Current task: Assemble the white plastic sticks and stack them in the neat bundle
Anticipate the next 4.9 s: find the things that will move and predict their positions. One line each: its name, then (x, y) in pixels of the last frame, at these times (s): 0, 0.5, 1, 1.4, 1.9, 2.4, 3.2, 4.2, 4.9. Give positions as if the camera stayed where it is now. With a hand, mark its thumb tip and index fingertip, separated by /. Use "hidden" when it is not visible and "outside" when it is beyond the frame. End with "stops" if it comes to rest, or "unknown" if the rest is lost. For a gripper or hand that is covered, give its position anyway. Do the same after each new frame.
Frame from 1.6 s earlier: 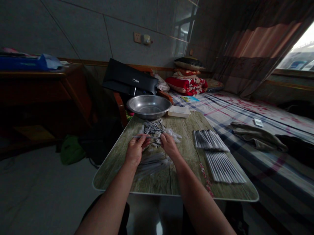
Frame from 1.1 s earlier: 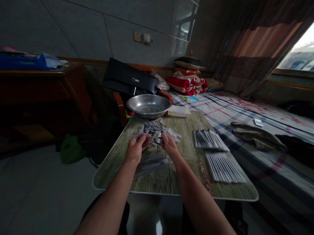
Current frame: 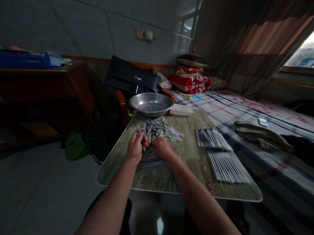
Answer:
white plastic stick: (142, 138) (159, 139) (161, 138) (164, 138) (166, 136) (161, 134) (245, 165) (240, 164) (239, 164)
left hand: (144, 132)/(144, 131) (158, 140)/(161, 139) (161, 141)/(164, 144) (165, 144)/(166, 142) (163, 142)/(167, 140) (158, 138)/(159, 135) (150, 138)/(151, 128) (146, 136)/(144, 126) (145, 136)/(143, 125)
right hand: (154, 148)/(150, 148) (168, 131)/(167, 129) (167, 131)/(163, 133) (169, 130)/(158, 137) (170, 131)/(162, 134) (164, 131)/(162, 137) (257, 178)/(254, 180) (249, 174)/(244, 173) (250, 175)/(242, 170)

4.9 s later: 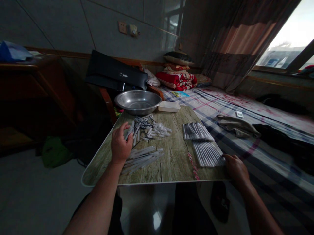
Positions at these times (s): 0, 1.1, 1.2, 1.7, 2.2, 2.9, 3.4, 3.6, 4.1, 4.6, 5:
white plastic stick: (130, 131) (128, 130) (128, 131) (129, 131) (139, 135) (126, 132) (126, 132) (127, 132) (127, 131) (134, 132) (135, 132)
thin dark refill rod: hidden hidden hidden hidden hidden hidden hidden hidden hidden (150, 130) (156, 134)
left hand: (132, 133)/(129, 123) (125, 132)/(126, 126) (125, 132)/(126, 126) (127, 133)/(129, 127) (140, 132)/(143, 134) (126, 128)/(130, 132) (127, 127)/(131, 131) (126, 127)/(130, 131) (129, 127)/(131, 125) (140, 134)/(144, 129) (138, 135)/(143, 131)
right hand: (227, 159)/(221, 156) (159, 151)/(155, 151) (153, 149)/(149, 148) (151, 146)/(148, 145) (147, 142)/(145, 139) (147, 154)/(145, 152) (149, 149)/(147, 145) (149, 152)/(147, 151) (151, 148)/(148, 148) (160, 137)/(158, 133) (164, 135)/(160, 133)

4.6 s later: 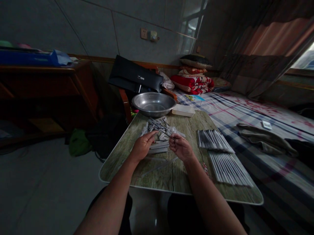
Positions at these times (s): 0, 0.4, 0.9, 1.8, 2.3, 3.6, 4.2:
white plastic stick: (150, 134) (150, 134) (151, 139) (148, 140) (147, 145) (159, 140) (161, 140)
thin dark refill rod: (165, 134) (171, 138) (166, 142) hidden hidden hidden hidden
left hand: (155, 137)/(159, 132) (153, 137)/(158, 134) (155, 143)/(162, 141) (149, 135)/(147, 126) (151, 135)/(150, 129) (161, 143)/(163, 141) (161, 143)/(164, 141)
right hand: (176, 142)/(173, 138) (180, 140)/(175, 138) (177, 139)/(174, 140) (162, 136)/(158, 135) (156, 134)/(155, 134) (164, 138)/(165, 139) (164, 136)/(167, 143)

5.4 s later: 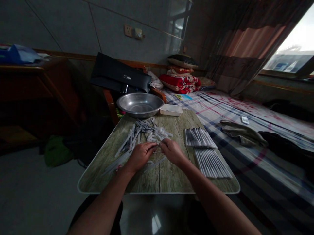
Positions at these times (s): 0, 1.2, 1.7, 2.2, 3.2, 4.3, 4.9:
white plastic stick: (155, 146) (157, 140) (144, 139) (142, 135) (155, 137) (152, 138) (153, 139)
left hand: (157, 148)/(160, 146) (162, 143)/(164, 140) (141, 129)/(140, 131) (144, 132)/(143, 133) (149, 136)/(150, 138) (152, 136)/(151, 137) (153, 136)/(151, 136)
right hand: (160, 145)/(161, 149) (173, 140)/(169, 148) (166, 150)/(161, 142) (168, 146)/(164, 145) (167, 142)/(166, 140) (162, 144)/(161, 142) (163, 142)/(162, 141)

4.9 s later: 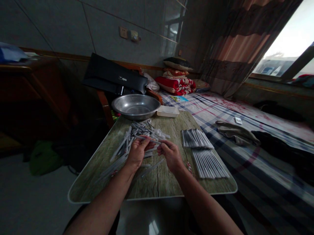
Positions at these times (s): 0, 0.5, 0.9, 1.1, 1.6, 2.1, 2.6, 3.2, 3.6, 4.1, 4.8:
white plastic stick: (150, 141) (161, 148) (191, 154) (191, 158) (193, 160) hidden hidden hidden hidden hidden hidden
thin dark refill rod: hidden hidden hidden hidden hidden hidden hidden hidden (153, 145) (167, 142) (173, 143)
left hand: (151, 138)/(148, 138) (157, 142)/(155, 141) (153, 141)/(150, 139) (153, 141)/(151, 139) (147, 138)/(145, 136) (137, 136)/(135, 134) (136, 136)/(133, 134) (138, 137)/(136, 135) (146, 144)/(144, 145) (147, 165)/(152, 163) (148, 149)/(151, 148)
right hand: (161, 144)/(160, 142) (170, 162)/(170, 163) (197, 168)/(194, 166) (195, 167)/(193, 166) (195, 167)/(194, 168) (177, 155)/(177, 155) (164, 150)/(160, 146) (158, 154)/(157, 154) (166, 150)/(166, 149) (172, 143)/(172, 142) (182, 136)/(181, 140)

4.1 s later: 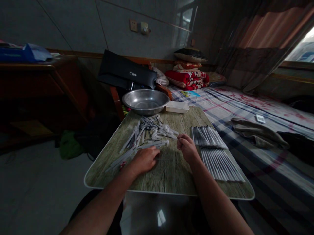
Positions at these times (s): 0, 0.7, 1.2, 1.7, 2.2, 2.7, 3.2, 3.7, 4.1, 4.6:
thin dark refill rod: (174, 138) (181, 140) (180, 138) (180, 137) (178, 138) (166, 137) hidden hidden hidden hidden
white plastic stick: hidden (157, 144) (157, 144) (156, 144) (158, 143) (147, 131) (139, 124) (131, 128) (128, 128) (119, 126)
left hand: (154, 159)/(159, 158) (155, 144)/(158, 143) (155, 145)/(158, 143) (154, 144)/(157, 142) (155, 145)/(158, 143) (146, 135)/(147, 133) (142, 132)/(133, 120) (138, 130)/(120, 120) (135, 130)/(118, 121) (128, 128)/(110, 121)
right hand: (179, 140)/(180, 139) (191, 133)/(190, 137) (193, 133)/(192, 136) (194, 133)/(192, 136) (192, 132)/(191, 136) (181, 136)/(173, 134) (166, 151)/(162, 149) (152, 131)/(147, 125) (148, 133)/(146, 126) (158, 135)/(154, 133)

